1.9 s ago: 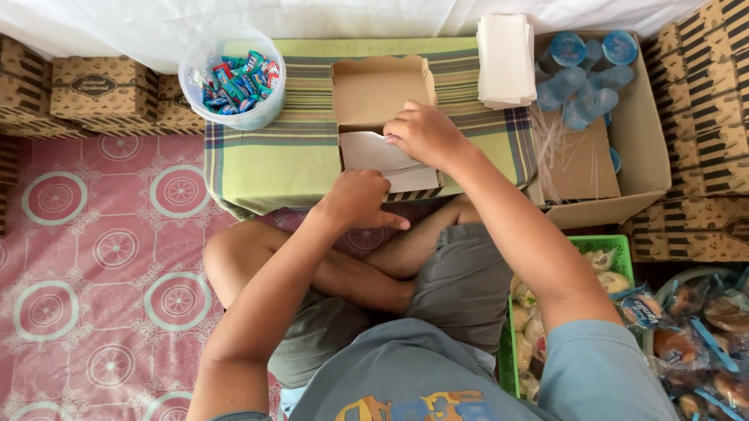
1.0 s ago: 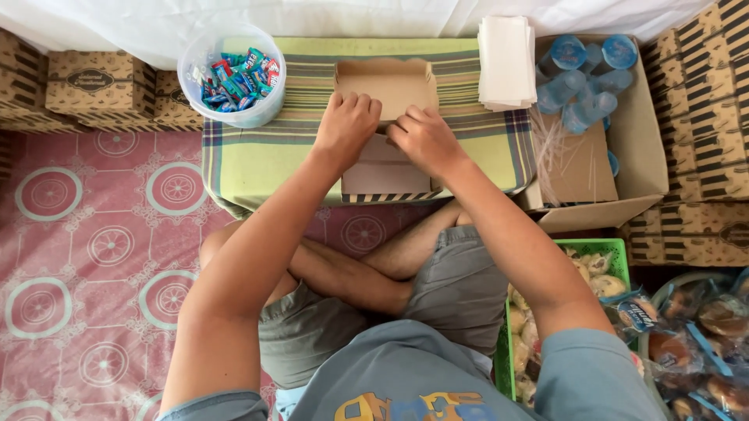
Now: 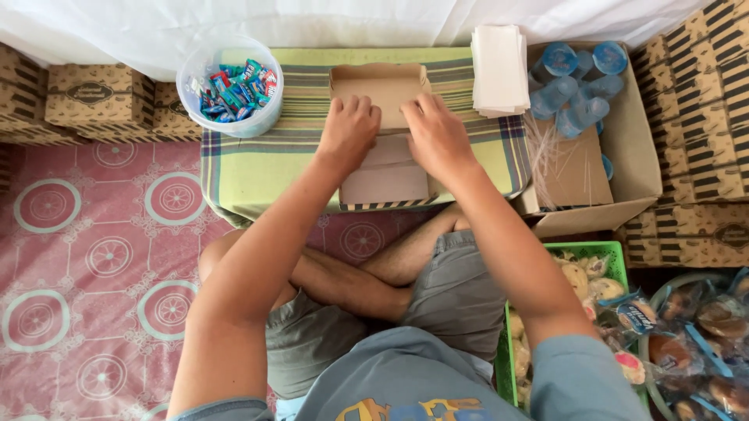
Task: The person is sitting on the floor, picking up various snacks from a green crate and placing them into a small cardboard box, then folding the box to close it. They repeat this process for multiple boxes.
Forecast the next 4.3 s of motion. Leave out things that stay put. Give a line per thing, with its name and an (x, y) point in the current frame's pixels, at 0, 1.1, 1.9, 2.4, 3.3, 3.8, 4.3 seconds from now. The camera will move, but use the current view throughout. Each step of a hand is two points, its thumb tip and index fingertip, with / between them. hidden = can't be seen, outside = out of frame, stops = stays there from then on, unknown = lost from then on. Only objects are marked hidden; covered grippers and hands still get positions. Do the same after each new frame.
left hand: (366, 136)/(369, 114) (372, 136)/(375, 113) (396, 151)/(418, 100) (362, 147)/(399, 99) (340, 138)/(383, 94) (353, 134)/(385, 99) (375, 145)/(377, 86)
right hand: (412, 138)/(407, 115) (362, 214)/(392, 187) (362, 218)/(391, 188) (359, 220)/(391, 189) (361, 218)/(392, 189) (356, 195)/(386, 171) (378, 192)/(396, 161)

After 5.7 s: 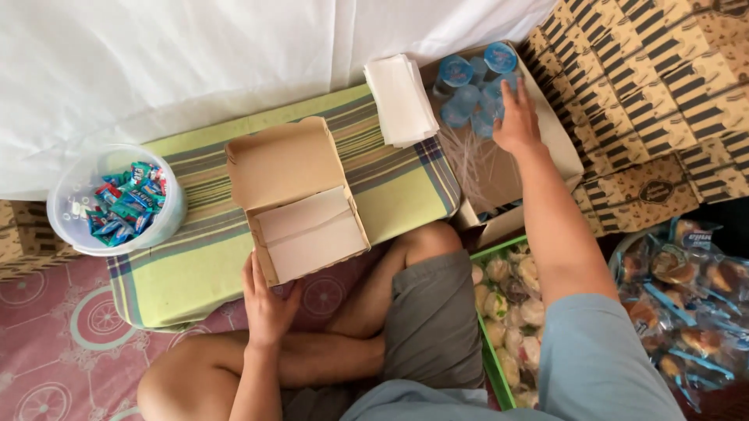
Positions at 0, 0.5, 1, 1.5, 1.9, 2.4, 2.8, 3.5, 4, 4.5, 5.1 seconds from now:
water cup with blue lid: (488, 115) (518, 119) (473, 196) (312, 249) (279, 252) (282, 256) (282, 259) (285, 256) (283, 256) (275, 248) (275, 248)
left hand: (305, 280)/(257, 249) (306, 280)/(257, 253) (313, 287)/(259, 258) (313, 283)/(257, 256) (312, 283)/(258, 256) (315, 285)/(262, 256) (315, 284)/(257, 255) (307, 294)/(237, 225) (311, 289)/(245, 229) (317, 290)/(244, 231) (308, 282)/(245, 237)
right hand: (496, 120)/(505, 83) (522, 123)/(537, 108) (480, 190)/(462, 177) (293, 243)/(316, 205) (261, 241)/(294, 219) (268, 241)/(300, 239) (274, 248)/(293, 228) (282, 250)/(294, 226) (280, 247)/(284, 223) (381, 165)/(382, 159) (483, 162)/(489, 156)

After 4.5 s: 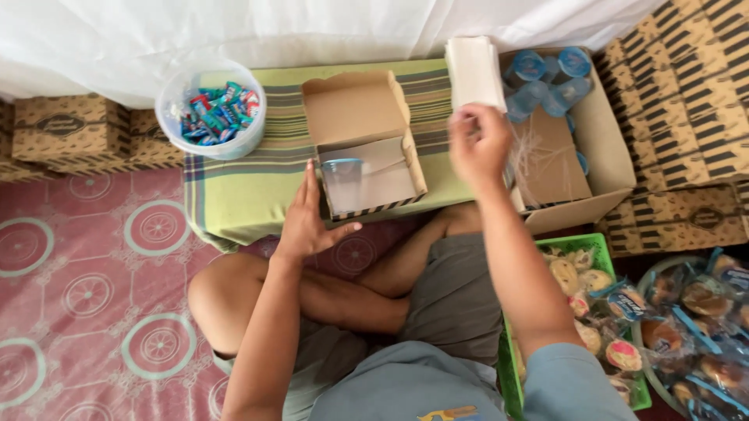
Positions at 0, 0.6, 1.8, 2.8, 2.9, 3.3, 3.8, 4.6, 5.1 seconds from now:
small striped cardboard box: (364, 145) (358, 140) (361, 139) (348, 141) stops
clear plastic straw: hidden hidden (544, 126) (343, 148) (337, 148) (332, 147) hidden hidden hidden
left hand: (362, 229)/(309, 160) (353, 221)/(308, 165) (354, 219)/(309, 165) stops
right hand: (451, 119)/(454, 114) (532, 153)/(539, 148) (543, 145)/(537, 140) (355, 150)/(362, 155) (348, 150)/(355, 155) (348, 145)/(349, 150) (375, 152)/(380, 156) (363, 143)/(365, 152) (400, 150)/(407, 147)

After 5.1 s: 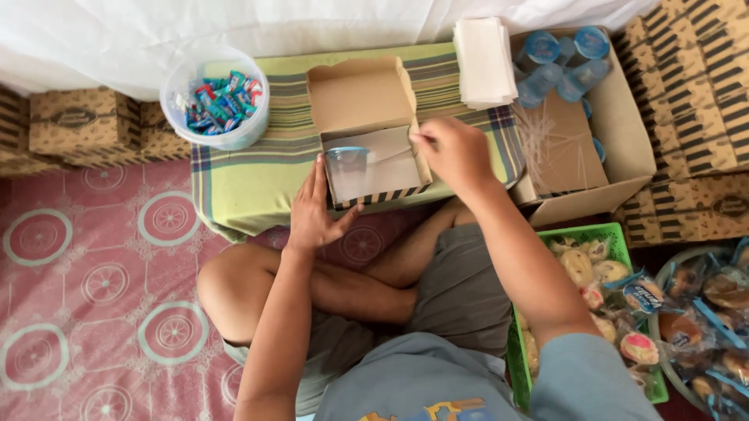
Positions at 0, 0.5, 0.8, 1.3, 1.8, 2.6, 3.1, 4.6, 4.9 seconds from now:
small striped cardboard box: (367, 133) (368, 112) stops
bun in blue vanilla wrapper: (682, 329) (682, 329) (709, 293) (713, 303) (645, 297) (425, 257) (427, 253) (410, 247) (409, 246)
bun in blue vanilla wrapper: (642, 295) (642, 295) (642, 295) (642, 295) (642, 295) (683, 294) hidden (734, 293) (734, 293)
left hand: (365, 208)/(320, 155) (360, 219)/(322, 168) (343, 223)/(302, 181) (344, 220)/(312, 177) (463, 271)/(466, 238) (437, 267)/(435, 260) (425, 258)/(432, 255) (383, 249)/(386, 244) (380, 250)/(385, 251)
right hand: (417, 141)/(424, 138) (666, 239)/(679, 238) outside outside (703, 314)/(720, 312) (683, 307)/(696, 300) (669, 285)/(703, 285) (416, 251)/(419, 236) (424, 243)/(424, 237)

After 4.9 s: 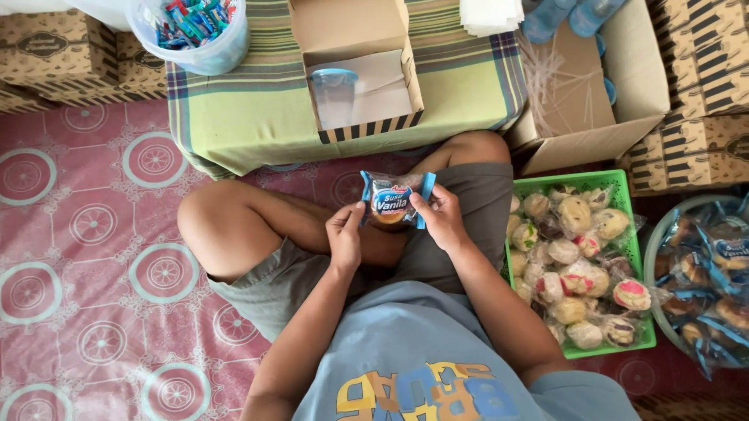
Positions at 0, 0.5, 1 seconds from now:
left hand: (363, 203)/(368, 204) (348, 197)/(354, 198) (350, 196)/(350, 197)

